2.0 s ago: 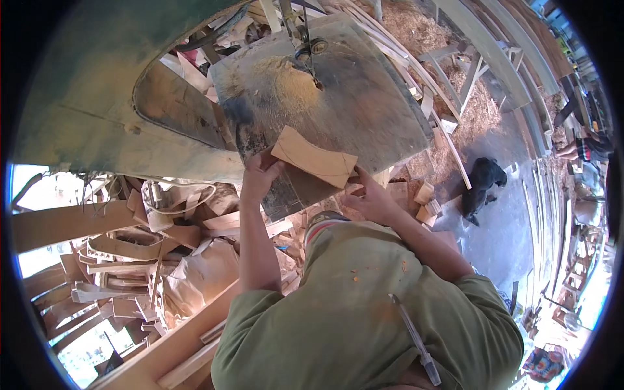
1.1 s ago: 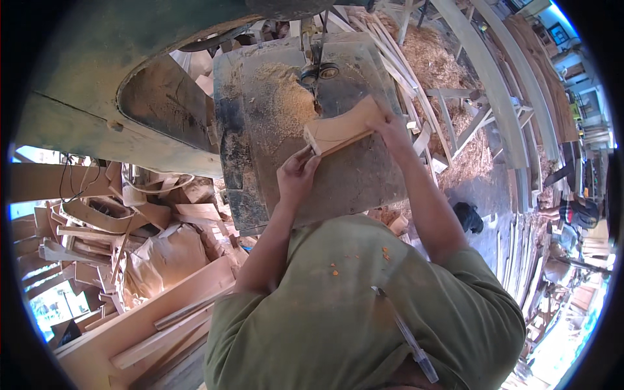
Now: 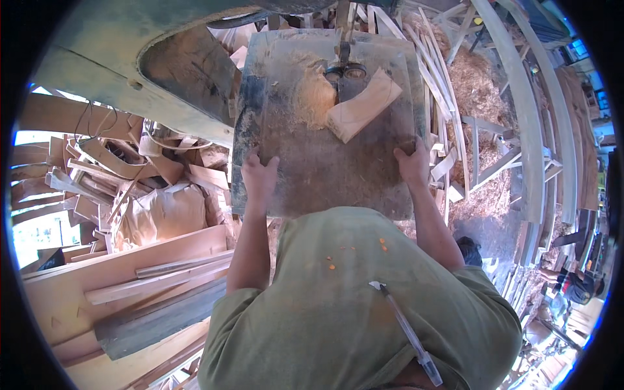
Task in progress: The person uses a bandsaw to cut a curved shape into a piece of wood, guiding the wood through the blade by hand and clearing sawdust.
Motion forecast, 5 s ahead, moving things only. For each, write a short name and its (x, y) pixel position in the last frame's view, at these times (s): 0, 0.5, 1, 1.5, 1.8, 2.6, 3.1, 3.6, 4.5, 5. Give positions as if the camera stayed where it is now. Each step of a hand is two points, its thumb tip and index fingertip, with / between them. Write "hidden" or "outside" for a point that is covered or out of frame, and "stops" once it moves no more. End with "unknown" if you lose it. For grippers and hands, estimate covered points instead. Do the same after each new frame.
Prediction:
curved wooden block: (365, 107) (365, 107) (363, 108) (361, 98) stops
left hand: (275, 158)/(259, 148) (280, 149)/(263, 139) (325, 124)/(321, 121) (320, 112)/(319, 110) (318, 112)/(316, 112) (322, 106)/(319, 106) (323, 108)/(315, 107) (326, 108)/(314, 109) (322, 109)/(308, 109) (323, 111)/(307, 109)
right hand: (397, 151)/(413, 138) (388, 148)/(416, 123) (382, 95)/(390, 87) (381, 76)/(382, 72) (378, 70)/(379, 69) (394, 68)/(389, 68) (394, 69)/(390, 70) (396, 70)/(391, 70) (392, 67)/(388, 69) (391, 65)/(388, 67)

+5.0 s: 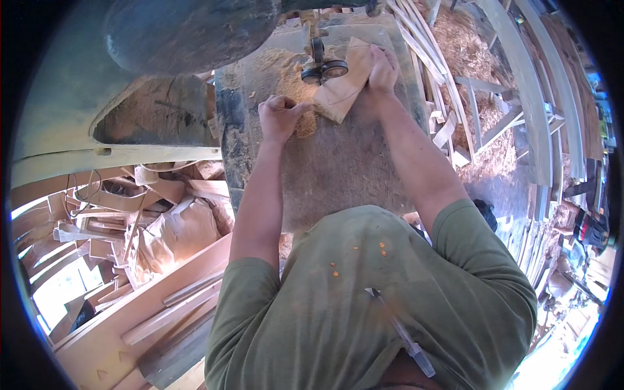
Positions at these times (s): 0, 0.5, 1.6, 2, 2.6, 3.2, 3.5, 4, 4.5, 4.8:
left hand: (309, 108)/(292, 109) (314, 106)/(295, 109) (316, 103)/(298, 109) (314, 102)/(297, 108) (314, 101)/(293, 105) (312, 100)/(293, 104) (311, 100)/(292, 105) (310, 97)/(287, 102) stops
right hand: (374, 45)/(370, 48) (377, 44)/(373, 46) (376, 41)/(371, 40) (377, 41)/(369, 38) (375, 39)/(371, 38) (365, 85)/(341, 50) (364, 87)/(340, 53) (364, 86)/(340, 53) (363, 83)/(337, 52) (362, 80)/(335, 49)

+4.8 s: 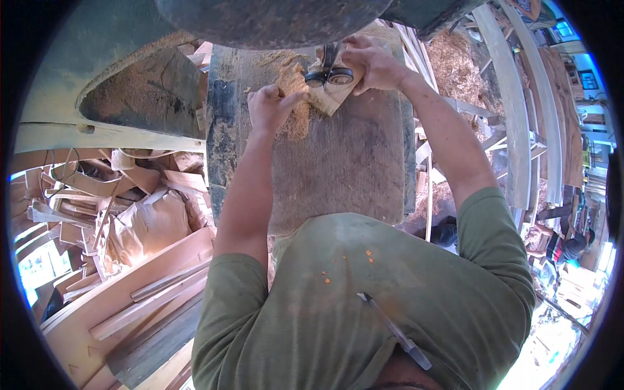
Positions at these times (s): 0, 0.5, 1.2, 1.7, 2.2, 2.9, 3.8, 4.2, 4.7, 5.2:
curved wooden block: (335, 89) (335, 88) (336, 88) (336, 83) (338, 80) (363, 89) (375, 144) (375, 132) (349, 143) (337, 130)
small wood offcut: hidden hidden hidden hidden hidden (315, 68) (195, 199) (223, 244) hidden hidden
left hand: (306, 98)/(281, 102) (306, 96)/(283, 102) (306, 94)/(281, 101) (301, 88)/(284, 94) (302, 85)/(288, 90) (286, 51)/(281, 61) (178, 197)/(178, 196) (212, 249)/(212, 253) (190, 168)/(188, 168) (296, 130)/(294, 123)
right hand: (358, 90)/(337, 56) (360, 88)/(342, 52) (360, 92)/(340, 56) (359, 88)/(339, 53) (360, 85)/(348, 54) (381, 103)/(373, 67) (363, 152)/(381, 132) (377, 146)/(379, 125) (352, 183)/(378, 140) (349, 169)/(368, 131)

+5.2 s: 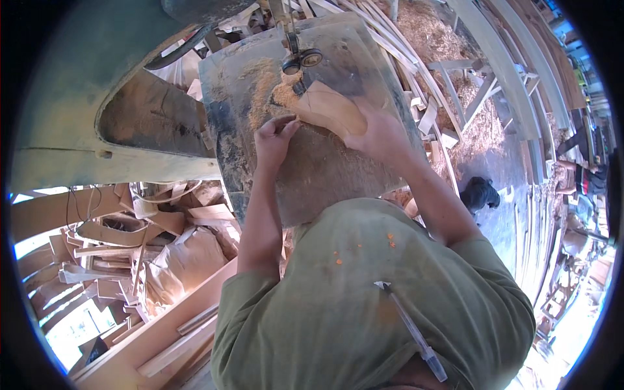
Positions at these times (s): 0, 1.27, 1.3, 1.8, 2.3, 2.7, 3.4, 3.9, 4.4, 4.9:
curved wooden block: (330, 110) (325, 95) stops
left hand: (294, 123)/(290, 119) (295, 106)/(290, 105) (295, 106)/(290, 106) (294, 105)/(285, 108) (296, 107)/(284, 113) (297, 105)/(284, 112) (294, 104)/(282, 112) (294, 101)/(281, 110) (296, 103)/(275, 111) (295, 102)/(275, 111)
right hand: (350, 139)/(356, 101) (347, 111)/(349, 78) (347, 111)/(349, 78) (346, 108)/(349, 76) (346, 107)/(349, 75) stops

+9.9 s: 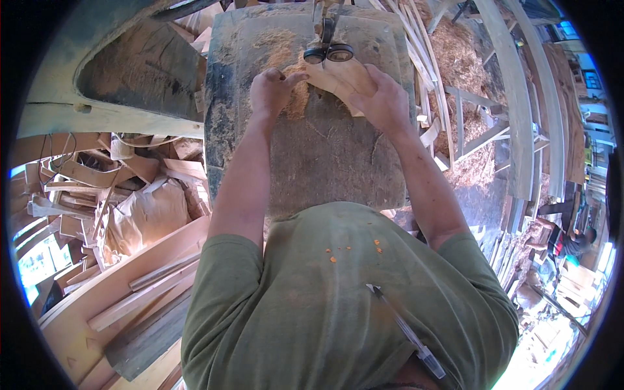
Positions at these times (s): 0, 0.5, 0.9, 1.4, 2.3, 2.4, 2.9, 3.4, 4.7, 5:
curved wooden block: (340, 81) (341, 79) (340, 79) (342, 69) (388, 162) (385, 167) (370, 153) (356, 154) (327, 121) (329, 133)
small wood offcut: hidden hidden hidden (285, 51) (238, 99) (225, 126) (189, 221) hidden hidden hidden
left hand: (308, 78)/(281, 84) (307, 76)/(281, 83) (306, 75)/(279, 85) (274, 51)/(265, 68) (228, 107)/(226, 106) (213, 134)/(214, 133) (177, 217)/(173, 222) (339, 199)/(333, 164) (296, 157)/(286, 147) (289, 126)/(285, 119)
right hand: (353, 97)/(369, 65) (353, 91)/(365, 68) (353, 94)/(367, 63) (349, 83)/(362, 55) (411, 188)/(400, 151) (411, 192)/(397, 155) (390, 175)/(393, 144) (369, 179)/(368, 158) (360, 142)/(383, 112) (358, 171)/(382, 132)

